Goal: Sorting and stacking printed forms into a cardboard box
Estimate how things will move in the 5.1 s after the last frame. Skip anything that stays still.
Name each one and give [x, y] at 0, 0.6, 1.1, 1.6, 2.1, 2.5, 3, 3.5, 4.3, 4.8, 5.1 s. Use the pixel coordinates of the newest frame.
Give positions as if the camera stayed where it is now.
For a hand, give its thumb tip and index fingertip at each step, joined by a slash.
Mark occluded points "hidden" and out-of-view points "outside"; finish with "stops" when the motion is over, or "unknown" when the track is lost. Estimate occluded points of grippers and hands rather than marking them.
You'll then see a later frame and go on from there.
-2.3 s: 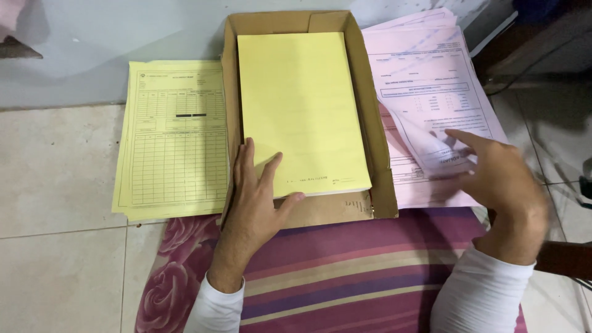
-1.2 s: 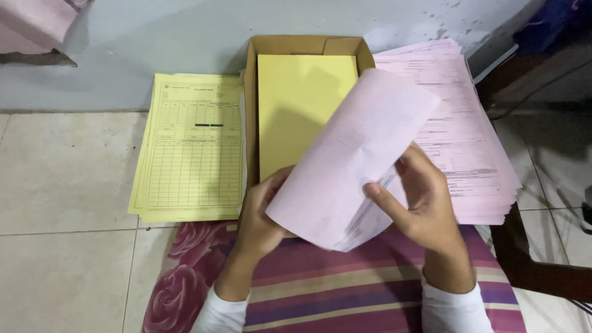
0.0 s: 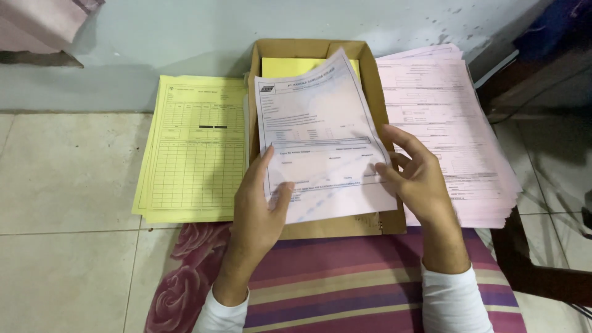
pink form with blue print and logo: [321, 141] [318, 140] [318, 134] stops
yellow table form with black bar: [196, 145] [196, 145] [196, 145] [196, 145] [201, 148] [202, 149] [208, 142] [202, 145] [322, 161] [323, 138] [321, 136]
left hand: [289, 182]/[271, 145] [306, 228]/[297, 165] [299, 212]/[291, 177] [266, 179]/[250, 148] [215, 193]/[170, 163] [204, 180]/[162, 151] [198, 172]/[169, 154] [208, 185]/[157, 175] [271, 190]/[257, 159] [307, 195]/[281, 156] [321, 221]/[295, 164]
right hand: [378, 171]/[388, 128] [356, 191]/[359, 142] [347, 217]/[342, 151] [350, 212]/[341, 157] [348, 211]/[343, 165] [349, 210]/[343, 168] [349, 214]/[342, 174] [331, 200]/[338, 150] [391, 152]/[404, 115] [365, 166]/[380, 121] [346, 223]/[350, 143]

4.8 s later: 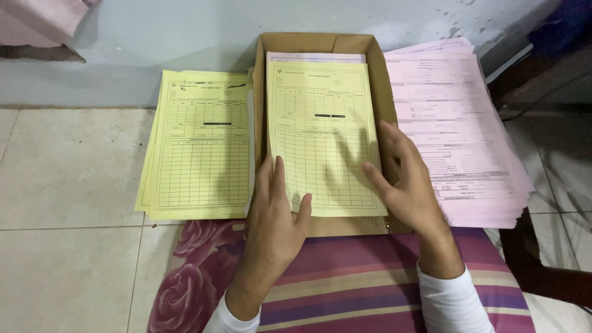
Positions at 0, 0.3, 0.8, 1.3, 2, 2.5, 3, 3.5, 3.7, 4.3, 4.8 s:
left hand: [306, 196]/[280, 155] [321, 223]/[294, 164] [308, 211]/[292, 172] [300, 208]/[291, 173] [305, 206]/[290, 174] [305, 206]/[290, 174] [306, 206]/[290, 174] [307, 206]/[290, 175] [307, 205]/[290, 174] [306, 206]/[291, 175] [312, 205]/[290, 170]
right hand: [366, 167]/[383, 120] [347, 225]/[351, 142] [359, 213]/[353, 143] [423, 184]/[423, 143] [416, 204]/[429, 146] [420, 212]/[426, 147] [418, 205]/[427, 149] [418, 211]/[424, 151] [417, 202]/[426, 151] [427, 189]/[427, 154] [446, 189]/[452, 194]

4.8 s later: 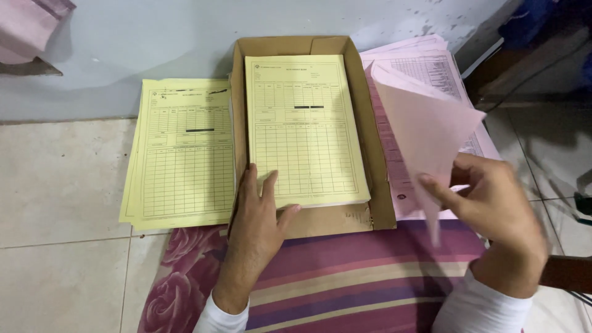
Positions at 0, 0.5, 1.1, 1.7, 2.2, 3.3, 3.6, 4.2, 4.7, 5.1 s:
pink form with lined sections: [426, 134] [317, 172] [307, 173] [303, 158] [295, 142] [294, 131] [292, 130] [278, 130] stops
left hand: [297, 205]/[273, 172] [274, 185]/[282, 193] [277, 211]/[212, 146] [322, 276]/[308, 179] [297, 224]/[274, 179] [298, 212]/[282, 174] [291, 211]/[276, 175] [244, 188]/[233, 153] [220, 200]/[171, 167] [188, 213]/[181, 153]
right hand: [423, 182]/[429, 186] [375, 200]/[374, 151] [361, 155]/[380, 133] [367, 163]/[373, 130] [336, 170]/[337, 135] [332, 211]/[327, 167] [335, 210]/[328, 162] [336, 209]/[331, 172] stops

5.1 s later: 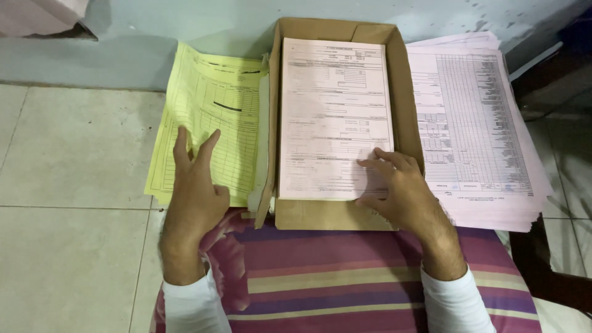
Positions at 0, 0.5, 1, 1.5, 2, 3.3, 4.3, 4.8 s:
yellow table form with ink smudges: [218, 125] [206, 117] [277, 122] [333, 128] [337, 126] [342, 116] stops
pink form with dense checklist grid: [469, 130] [469, 130] [469, 130] [469, 130] [469, 130] [469, 130] [506, 111] [569, 190]
left hand: [218, 192]/[216, 131] [192, 164]/[194, 158] [308, 175]/[315, 154] [350, 209]/[338, 158] [340, 210]/[319, 152] [335, 197]/[319, 153] [342, 198]/[334, 158] [376, 203]/[366, 154]
right hand: [364, 205]/[363, 164] [363, 206]/[364, 165] [369, 208]/[375, 142] [399, 181]/[391, 172] [391, 210]/[386, 169] [461, 194]/[472, 150] [565, 195]/[548, 173] outside

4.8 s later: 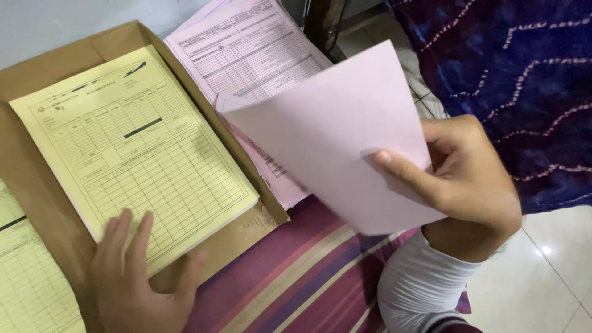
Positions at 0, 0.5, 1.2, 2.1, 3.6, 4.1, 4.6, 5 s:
pink form with dense checklist grid: [338, 143] [294, 177] [139, 199] [149, 199] [129, 168] [129, 164] stops
left hand: [204, 252]/[146, 216] [243, 252]/[204, 230] [48, 280]/[8, 254] [186, 280]/[117, 236] [171, 268]/[113, 234] [165, 269]/[111, 242] outside [92, 302]/outside
right hand: [379, 159]/[380, 163] [337, 195]/[291, 157] [220, 276]/[174, 225] [234, 257]/[165, 212] [224, 232]/[181, 198] [227, 229]/[185, 194] [228, 227]/[189, 201] [228, 228]/[189, 206]

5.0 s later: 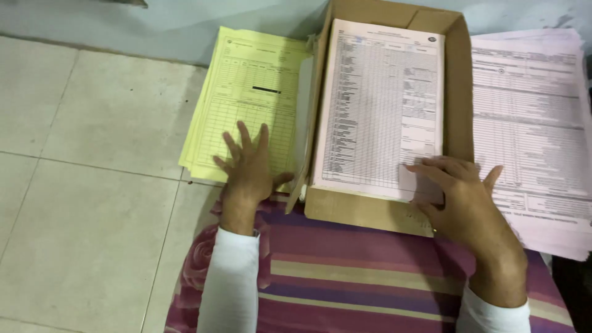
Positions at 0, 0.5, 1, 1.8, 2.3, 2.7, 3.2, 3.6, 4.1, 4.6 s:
yellow table form with black bar: [250, 106] [251, 108] [202, 95] [375, 110] [383, 116] [384, 113] [385, 110] [392, 110] stops
left hand: [295, 175]/[260, 123] [255, 159]/[258, 124] [142, 146]/[150, 114] [356, 190]/[385, 175] [371, 206]/[362, 148] [371, 203]/[361, 152] [368, 197]/[359, 155] stops
right hand: [418, 208]/[410, 169] [419, 208]/[408, 171] [416, 208]/[406, 170] [411, 198]/[447, 132] [425, 195]/[423, 183] [425, 217]/[435, 173] [416, 219]/[429, 168] [504, 212]/[520, 160] [472, 220]/[496, 156] [473, 224]/[500, 158]

